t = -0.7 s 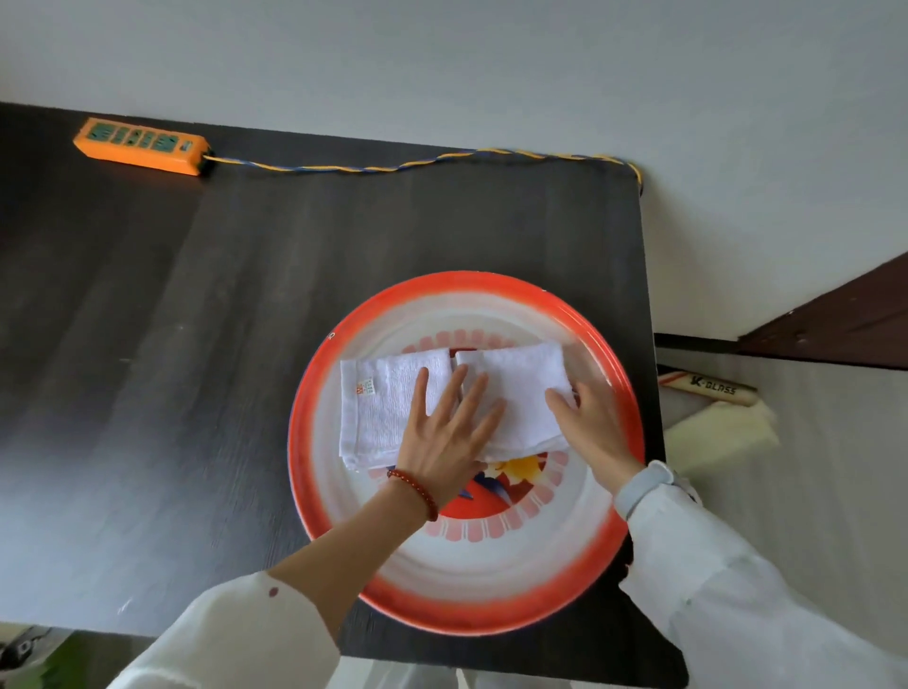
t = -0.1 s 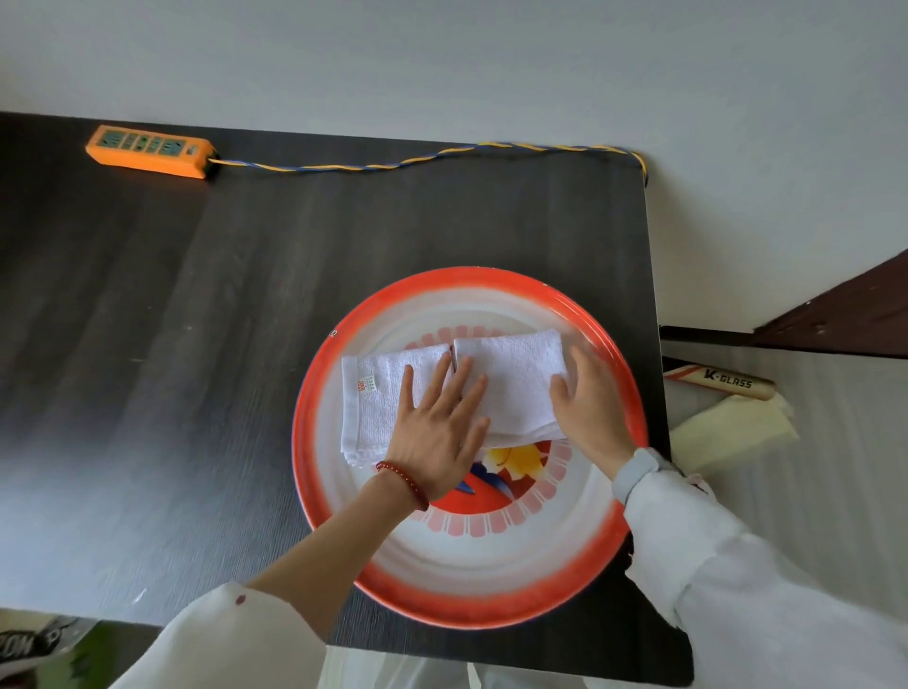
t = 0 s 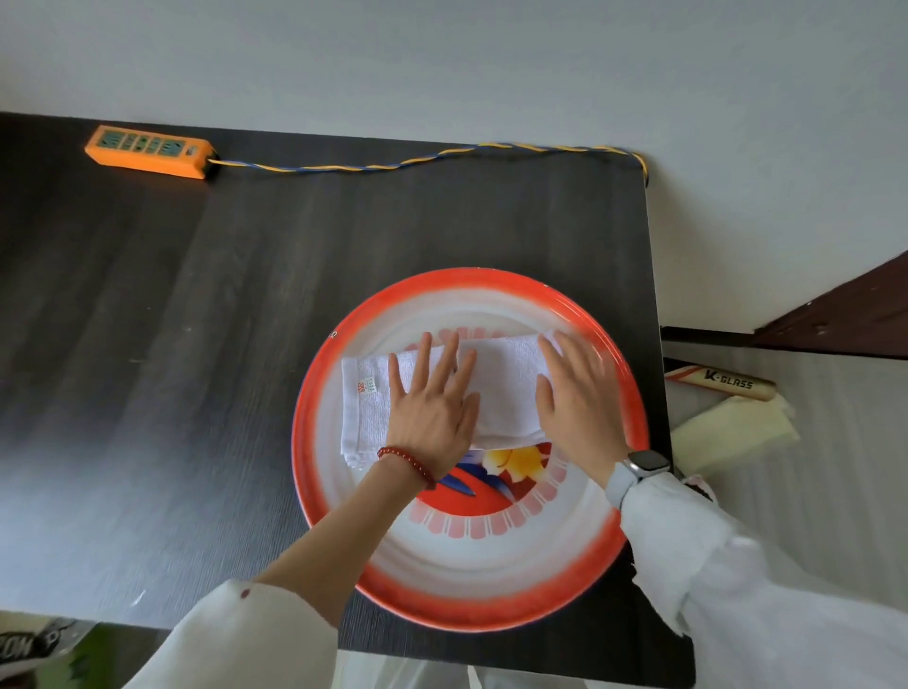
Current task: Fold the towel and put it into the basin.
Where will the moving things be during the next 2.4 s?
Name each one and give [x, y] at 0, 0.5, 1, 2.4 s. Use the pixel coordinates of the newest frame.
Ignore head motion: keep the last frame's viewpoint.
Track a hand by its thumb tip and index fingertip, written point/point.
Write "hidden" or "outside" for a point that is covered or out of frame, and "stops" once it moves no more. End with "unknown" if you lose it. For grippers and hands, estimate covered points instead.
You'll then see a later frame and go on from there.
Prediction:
left hand: [477, 388]/[467, 344] [454, 403]/[440, 355] [368, 380]/[334, 357] [436, 411]/[426, 364]
right hand: [542, 380]/[541, 342] [476, 402]/[483, 353] [547, 364]/[564, 331] [458, 399]/[457, 348]

